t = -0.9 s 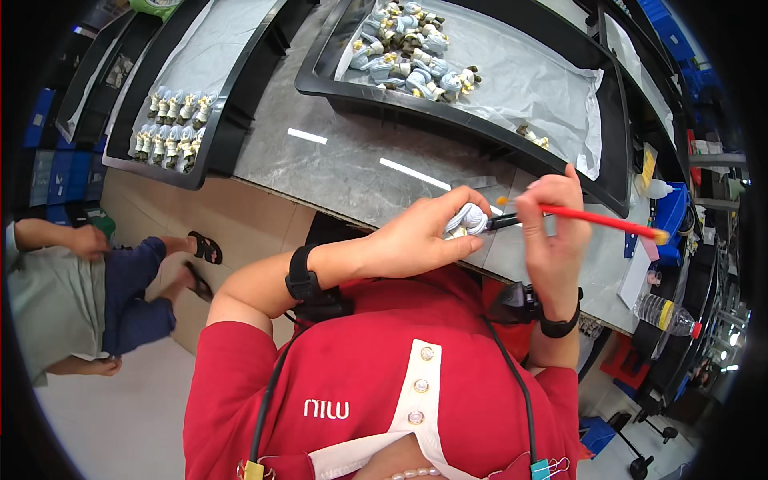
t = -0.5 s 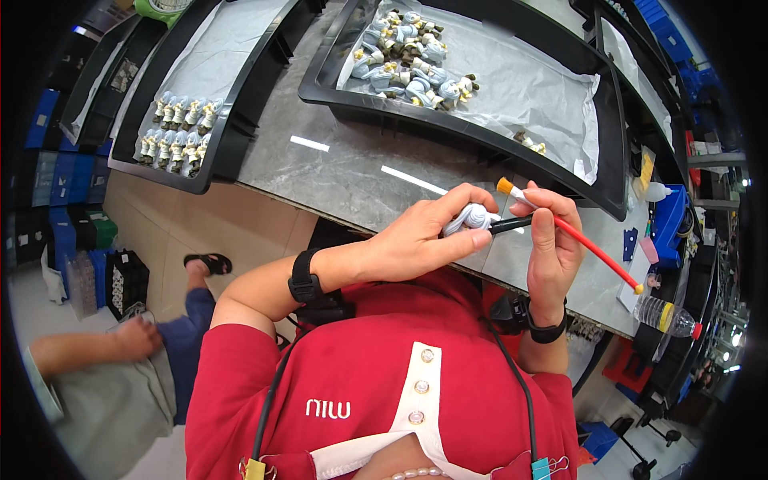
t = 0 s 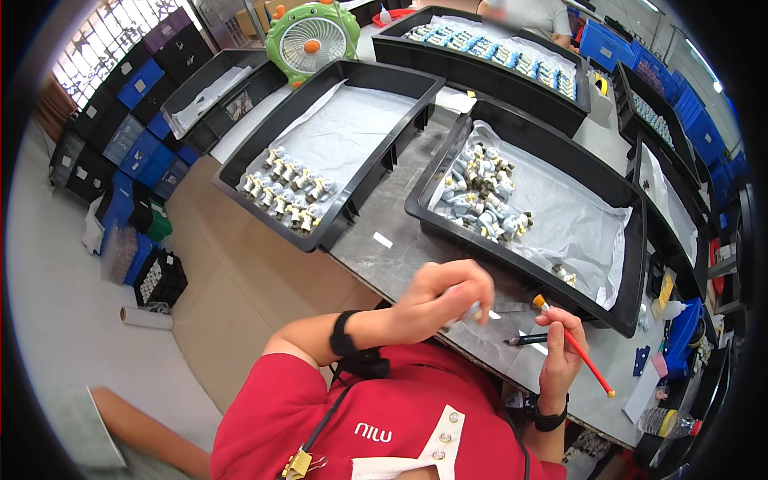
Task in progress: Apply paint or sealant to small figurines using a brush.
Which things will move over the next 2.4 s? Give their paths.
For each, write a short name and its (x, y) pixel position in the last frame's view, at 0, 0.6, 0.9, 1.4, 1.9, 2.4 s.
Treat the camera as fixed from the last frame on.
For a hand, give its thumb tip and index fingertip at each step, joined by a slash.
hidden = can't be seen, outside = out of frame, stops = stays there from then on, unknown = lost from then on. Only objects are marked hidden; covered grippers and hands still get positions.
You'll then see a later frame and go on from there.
small white-haired figurine: (468, 312) (122, 84) (361, 82) (497, 299) (500, 310) (496, 307)
red-handled paintbrush: (575, 344) (585, 346) (580, 353) (600, 328) (551, 347) (518, 333)
black pen-like tool: (530, 340) (536, 334) (536, 340) (532, 332) (524, 335) (557, 327)
left hand: (475, 288)/(481, 305) (74, 113)/(119, 52) (302, 30)/(385, 44) (501, 249)/(518, 292) (499, 266)/(525, 289) (494, 255)/(514, 311)
right hand: (555, 323)/(550, 314) (569, 326)/(562, 317) (562, 332)/(558, 319) (572, 320)/(568, 312) (542, 319)/(539, 297) (480, 337)/(519, 285)

